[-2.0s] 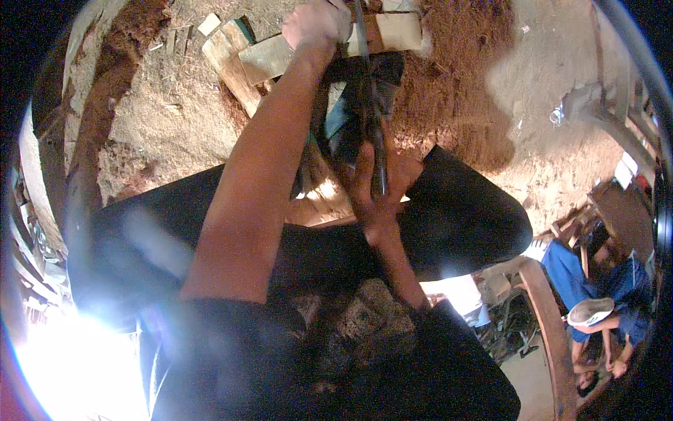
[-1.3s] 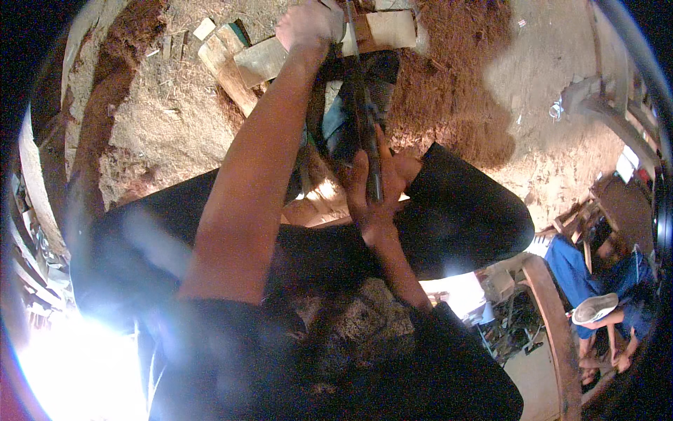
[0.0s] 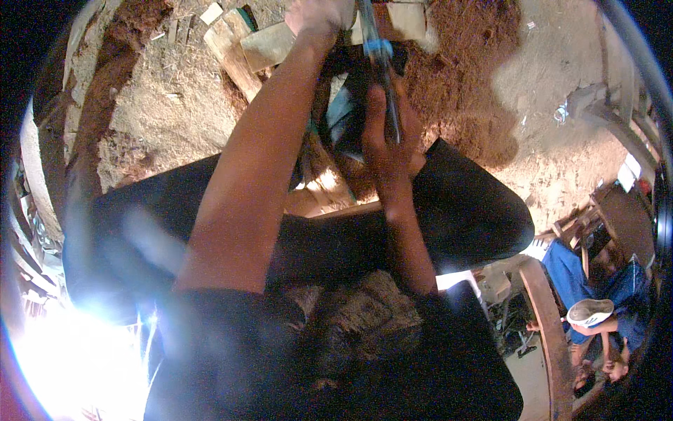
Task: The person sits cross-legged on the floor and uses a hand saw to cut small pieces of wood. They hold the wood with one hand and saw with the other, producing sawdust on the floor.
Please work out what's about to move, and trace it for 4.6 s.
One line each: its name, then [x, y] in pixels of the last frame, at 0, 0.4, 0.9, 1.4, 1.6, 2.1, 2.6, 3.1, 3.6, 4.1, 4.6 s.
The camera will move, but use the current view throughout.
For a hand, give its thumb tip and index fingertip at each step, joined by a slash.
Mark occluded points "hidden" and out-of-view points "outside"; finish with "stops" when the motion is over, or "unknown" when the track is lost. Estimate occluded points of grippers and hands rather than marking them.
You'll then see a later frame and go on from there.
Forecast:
hand saw with blue tie on handle: [377, 49] [376, 80] [380, 79] [387, 41] [374, 41] [374, 55] [370, 104] [370, 49] [365, 71] [372, 90] [372, 46]
right hand: [377, 107]/[383, 98] [371, 128]/[378, 108] [376, 116]/[379, 101] [381, 95]/[389, 82] [363, 83]/[373, 65] [360, 102]/[370, 80] [366, 131]/[373, 110] [367, 107]/[365, 92] [354, 111]/[373, 87] [363, 123]/[378, 96] [370, 99]/[376, 79]

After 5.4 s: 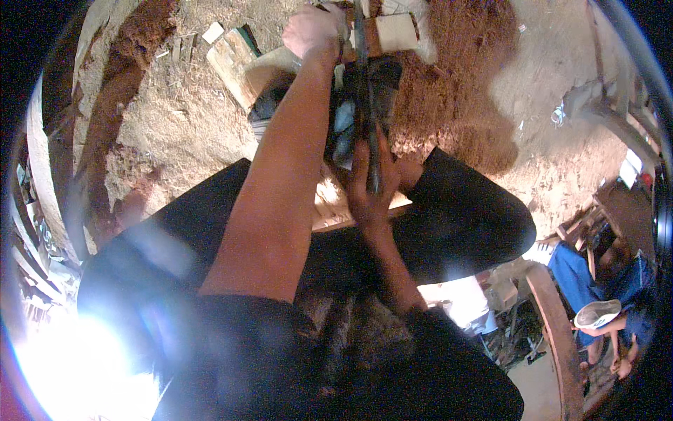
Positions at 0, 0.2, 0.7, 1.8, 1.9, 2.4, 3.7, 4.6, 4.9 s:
hand saw with blue tie on handle: [367, 100] [371, 51] [363, 100] [369, 131] [364, 86] [366, 106] [367, 81] [359, 106] [359, 91]
right hand: [359, 138]/[362, 116] [355, 112]/[357, 96] [357, 136]/[370, 110] [365, 149]/[376, 126] [365, 143]/[376, 118] [361, 144]/[372, 118] [365, 125]/[377, 103] [352, 144]/[354, 138] [355, 140]/[362, 124]

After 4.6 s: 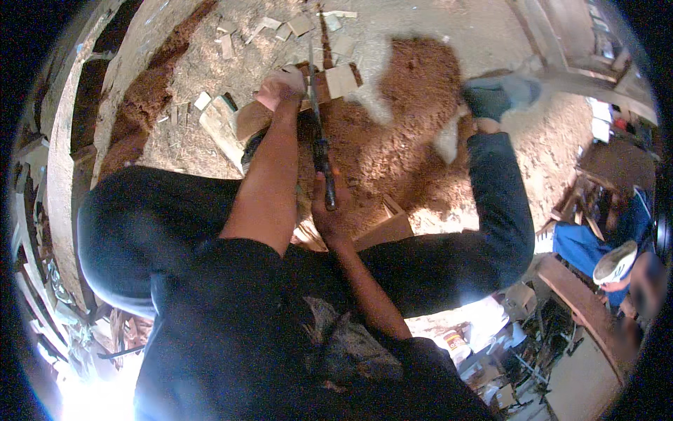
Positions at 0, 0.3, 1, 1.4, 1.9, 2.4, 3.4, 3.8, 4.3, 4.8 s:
hand saw with blue tie on handle: [320, 142] [317, 131] [323, 128] [327, 129] [319, 126] [318, 129] [322, 149] [319, 151] [322, 150] [309, 110]
small wood piece: [301, 79] [291, 83] [291, 85] [287, 90] [284, 95] [291, 88] stops
left hand: [287, 67]/[281, 80] [282, 69]/[276, 84] [300, 96]/[293, 75] [301, 109]/[288, 79] [291, 112]/[283, 90] [289, 86]/[282, 75] [279, 72]/[269, 87] stops
right hand: [321, 174]/[323, 170] [323, 170]/[326, 157] [329, 158]/[331, 144] [333, 159]/[329, 152] [327, 158]/[327, 147] [322, 159]/[323, 143] [329, 193]/[330, 180] [326, 183]/[327, 170] [322, 174]/[324, 161] [314, 156]/[317, 137]

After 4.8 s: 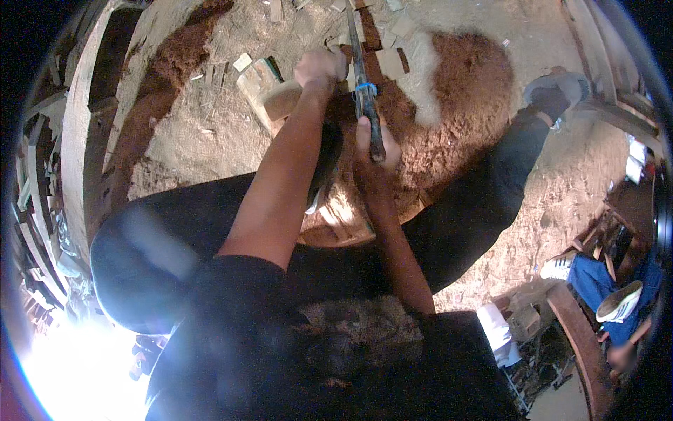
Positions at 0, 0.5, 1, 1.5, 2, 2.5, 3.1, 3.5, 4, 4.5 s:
hand saw with blue tie on handle: [365, 89] [363, 146] [368, 108] [361, 115] [364, 108] [398, 104] [418, 106] [413, 108] stops
small wood piece: [342, 62] [346, 65] [349, 61] [347, 59] [343, 63] [347, 57] [437, 61] [511, 89] [504, 136] [493, 100]
left hand: [334, 47]/[323, 61] [339, 47]/[327, 61] [334, 48]/[321, 60] [338, 44]/[324, 58] [346, 49]/[334, 52] [345, 65]/[343, 48] [448, 84]/[433, 39] [508, 124]/[500, 71] [518, 183]/[472, 117] [518, 146]/[462, 94]
right hand: [364, 139]/[369, 120] [359, 161]/[370, 139] [359, 155]/[366, 138] [350, 154]/[369, 129] [355, 147]/[370, 125] [397, 142]/[390, 150] [417, 129]/[406, 130] [413, 124]/[403, 125] [409, 125]/[405, 120] [408, 126]/[407, 121]

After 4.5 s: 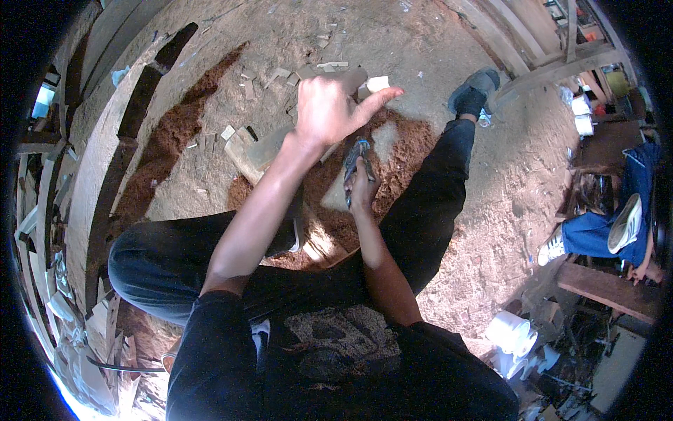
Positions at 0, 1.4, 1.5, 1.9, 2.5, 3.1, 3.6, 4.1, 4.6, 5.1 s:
hand saw with blue tie on handle: [359, 148] [369, 136] [367, 133] [330, 134] [319, 136] [321, 136] [325, 161] [312, 132] [321, 168] [318, 147]
small wood piece: [375, 84] [315, 108] [314, 109] [300, 114] [302, 123] [306, 126] [302, 128] [295, 125] [293, 133] [301, 130]
left hand: [398, 98]/[362, 92] [321, 107]/[312, 92] [315, 118]/[308, 103] [298, 110]/[291, 110] [303, 117]/[294, 126] [297, 119]/[291, 125] [296, 118]/[286, 126] [294, 115]/[283, 124] [292, 119]/[281, 126] [297, 117]/[285, 126]
right hand: [358, 159]/[358, 157] [369, 157]/[367, 172] [367, 157]/[366, 172] [334, 159]/[333, 163] [317, 161]/[321, 160] [322, 163]/[329, 151] [328, 177]/[336, 171] [317, 169]/[322, 156] [317, 188]/[325, 171] [322, 179]/[329, 164]

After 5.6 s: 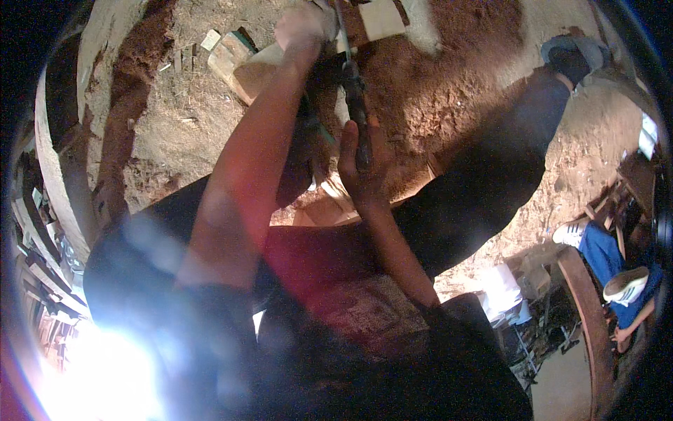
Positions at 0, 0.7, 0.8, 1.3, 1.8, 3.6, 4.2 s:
hand saw with blue tie on handle: [352, 79] [334, 81] [345, 105] [341, 107] [349, 85] [400, 231] [402, 228]
small wood piece: [329, 21] [312, 15] [327, 14] [322, 18] [317, 28] [342, 28] [338, 22]
left hand: [301, 1]/[288, 15] [295, 0]/[287, 16] outside/[296, 15] outside/[290, 15] [321, 33]/[312, 10] [354, 46]/[317, 8] [348, 45]/[315, 6]
right hand: [340, 119]/[357, 92] [333, 126]/[345, 104] [337, 141]/[353, 118] [334, 150]/[350, 125] [345, 126]/[342, 124] [399, 277]/[414, 249] [403, 276]/[418, 246]

